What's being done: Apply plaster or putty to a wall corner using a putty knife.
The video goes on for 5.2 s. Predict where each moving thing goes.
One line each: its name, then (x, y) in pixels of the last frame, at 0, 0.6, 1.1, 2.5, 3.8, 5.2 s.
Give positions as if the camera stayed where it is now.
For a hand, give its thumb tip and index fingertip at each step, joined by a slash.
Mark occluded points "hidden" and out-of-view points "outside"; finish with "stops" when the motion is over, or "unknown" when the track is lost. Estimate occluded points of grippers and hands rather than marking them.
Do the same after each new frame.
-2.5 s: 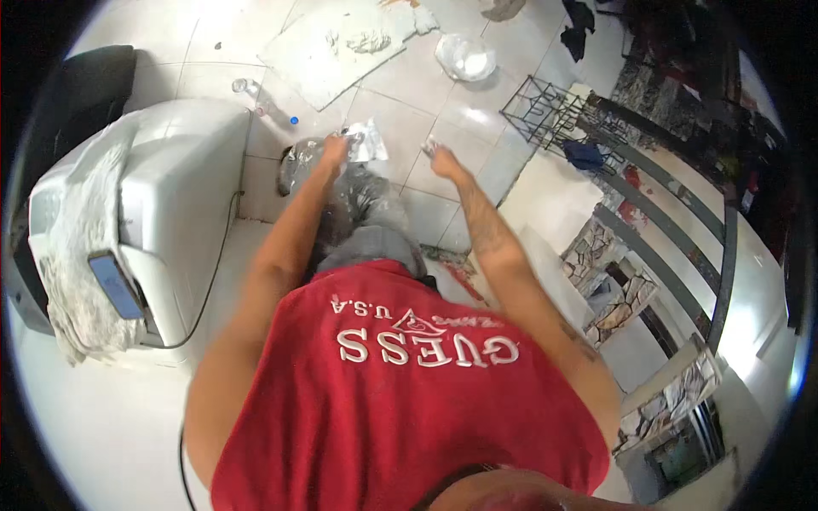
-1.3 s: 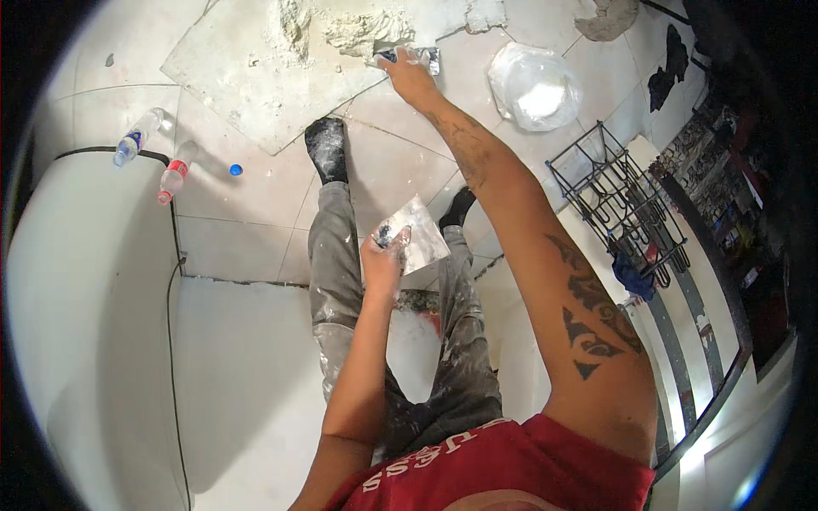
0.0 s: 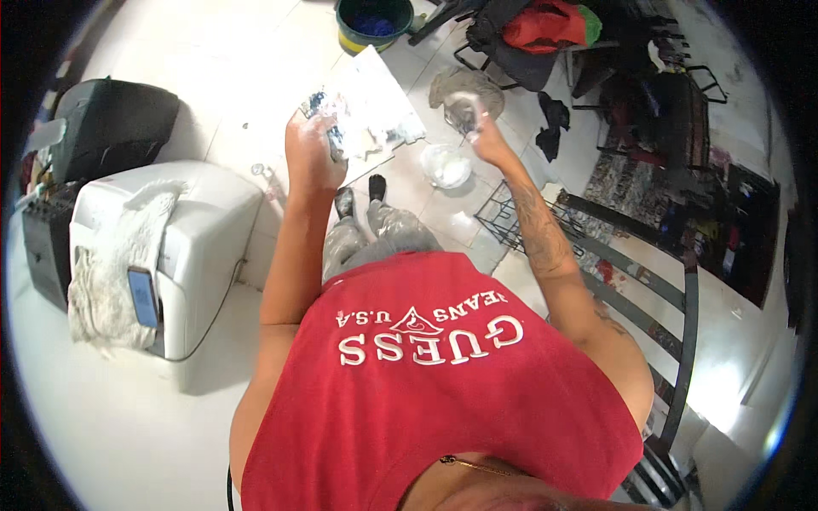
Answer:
light steel putty scraper blade: (335, 118) (325, 157) (349, 110) (430, 125) (433, 136) (456, 151)
dark stained putty scraper blade: (461, 112) (429, 109) (428, 122) (451, 166) (447, 181) (476, 197)
left hand: (333, 112)/(342, 97) (324, 154)/(318, 135) (340, 112)/(335, 103) (423, 119)/(422, 117) (421, 130)/(428, 132) (448, 142)/(453, 140)
right hand: (464, 129)/(455, 93) (439, 142)/(429, 109) (448, 141)/(428, 110) (469, 181)/(449, 156) (471, 195)/(452, 170) (496, 207)/(474, 186)

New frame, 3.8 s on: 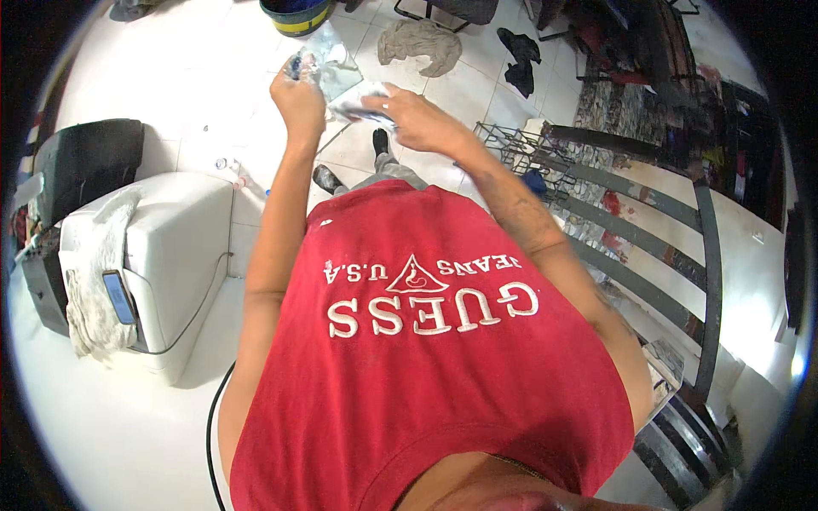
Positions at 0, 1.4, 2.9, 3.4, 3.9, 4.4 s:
light steel putty scraper blade: (325, 61) (342, 64) (337, 74) (321, 57) (338, 53) (342, 68)
dark stained putty scraper blade: (362, 105) (388, 110) (403, 74) (370, 76) (388, 63) (443, 57)
left hand: (309, 60)/(319, 59) (327, 58)/(336, 55) (317, 64)/(325, 45) (314, 56)/(317, 46) (320, 47)/(336, 47) (299, 49)/(310, 40)
right hand: (395, 114)/(363, 91) (419, 116)/(381, 96) (421, 91)/(401, 50) (411, 96)/(377, 64) (416, 80)/(381, 52) (445, 87)/(425, 42)

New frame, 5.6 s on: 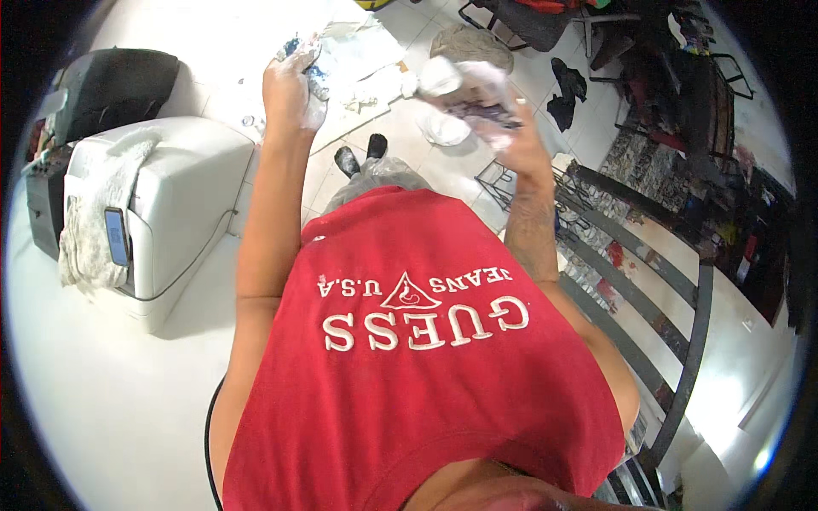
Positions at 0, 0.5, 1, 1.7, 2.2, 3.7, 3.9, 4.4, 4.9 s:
light steel putty scraper blade: (345, 59) (348, 76) (354, 63) (332, 99) (308, 79) outside outside (566, 73) (408, 108)
dark stained putty scraper blade: (473, 97) (447, 77) (389, 34) (363, 107) (361, 138) (531, 46) (502, 94) (474, 151) (479, 202)
left hand: (313, 48)/(320, 31) (324, 61)/(338, 44) (341, 40)/(340, 50) (335, 78)/(335, 85) (302, 60)/(302, 67) outside outside (545, 51)/(553, 47) (374, 102)/(385, 87)
right hand: (468, 116)/(461, 72) (464, 92)/(440, 62) (407, 42)/(384, 23) (381, 112)/(356, 88) (379, 153)/(348, 124) (496, 102)/(516, 46) (486, 127)/(471, 70) (481, 176)/(482, 142) (476, 216)/(486, 187)

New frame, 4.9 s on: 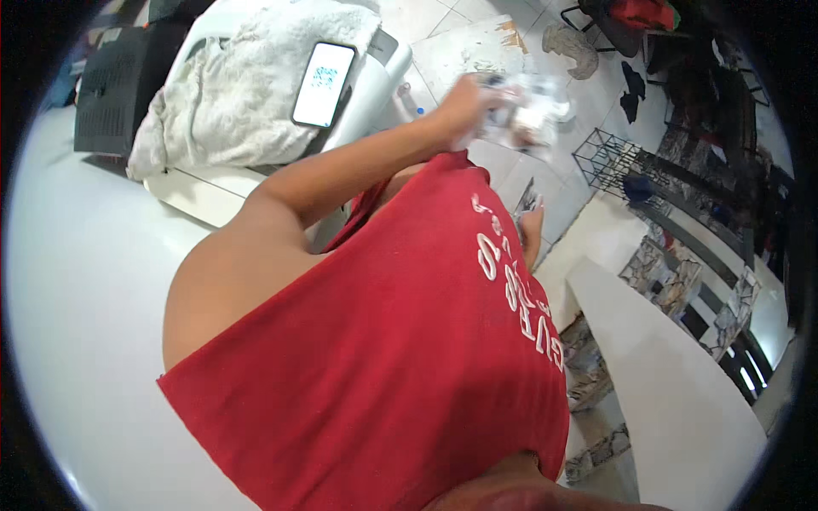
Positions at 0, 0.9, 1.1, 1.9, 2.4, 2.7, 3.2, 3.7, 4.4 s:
light steel putty scraper blade: (524, 112) (595, 250) (583, 215) (572, 234) (563, 280) (553, 273) (550, 258) (564, 206) (583, 242)
dark stained putty scraper blade: (527, 202) (545, 319) (512, 316) (514, 343) (543, 301) (531, 280) (526, 265) (589, 396) (604, 401)
left hand: (507, 103)/(512, 97) (596, 256)/(596, 265) (565, 207)/(573, 207) (578, 224)/(581, 231) (580, 275)/(568, 275) (568, 259)/(563, 256) (568, 256)/(558, 261) (579, 196)/(573, 208) (601, 230)/(598, 243)
right hand: (524, 212)/(533, 191) (522, 320)/(545, 330) (492, 304)/(513, 318) (497, 334)/(526, 347) (516, 294)/(546, 303) (513, 269)/(544, 274) (504, 271)/(532, 261) (583, 406)/(589, 410) (601, 396)/(613, 409)

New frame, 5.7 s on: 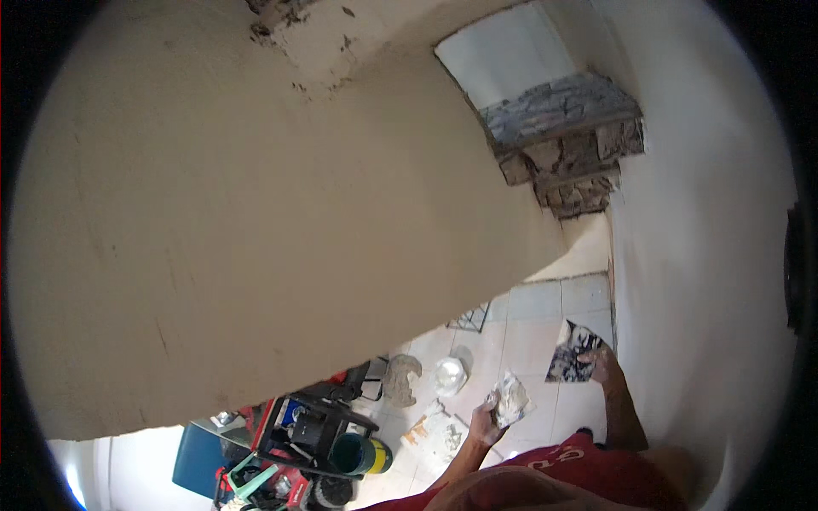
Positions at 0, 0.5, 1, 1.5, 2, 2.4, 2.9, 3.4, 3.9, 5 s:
light steel putty scraper blade: (509, 400) (509, 402) (498, 318) (489, 341) (468, 354) (456, 352) (480, 385) (481, 390) (489, 391) (500, 392)
dark stained putty scraper blade: (575, 353) (567, 350) (568, 305) (549, 366) (500, 365) (525, 376) (523, 117) (460, 80) (405, 73) (450, 68)
left hand: (493, 396)/(506, 388) (493, 396)/(507, 387) (477, 331)/(485, 318) (467, 343)/(475, 330) (453, 357)/(464, 356) (442, 360)/(444, 357) (469, 389)/(470, 381) (469, 391)/(472, 384) (478, 391)/(483, 382) (487, 393)/(493, 383)
right hand: (584, 358)/(574, 341) (580, 357)/(571, 319) (572, 328)/(568, 273) (566, 369)/(539, 354) (517, 382)/(492, 359) (545, 385)/(522, 364) (538, 127)/(528, 120) (457, 71)/(463, 66) (386, 52)/(393, 52) (449, 62)/(451, 65)

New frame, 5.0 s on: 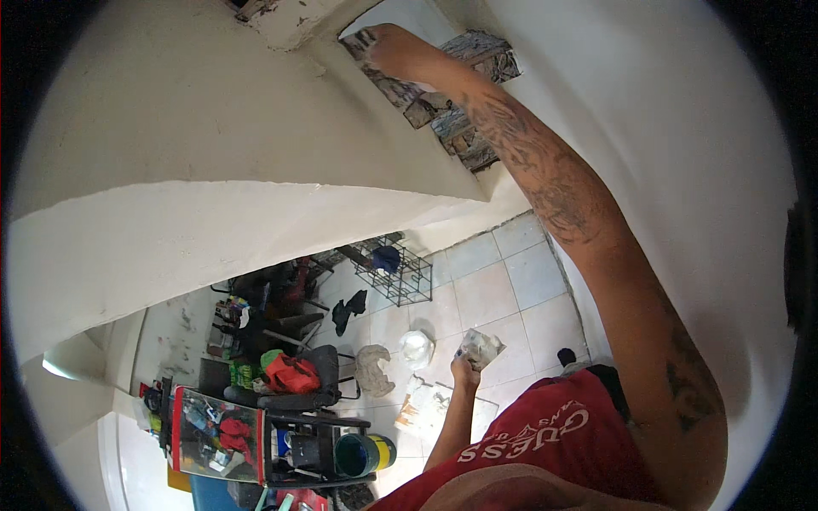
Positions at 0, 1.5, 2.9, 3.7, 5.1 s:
light steel putty scraper blade: (479, 349) (479, 350) (464, 305) (450, 305) (465, 311)
dark stained putty scraper blade: (381, 64) (387, 58) (529, 265) (500, 278) (480, 291)
left hand: (468, 353)/(470, 343) (469, 354)/(471, 344) (443, 320)/(448, 318) (438, 314)/(441, 315) (444, 326)/(446, 318)
right hand: (380, 59)/(381, 61) (377, 50)/(378, 48) (542, 272)/(540, 237) (518, 286)/(491, 274) (490, 298)/(459, 286)

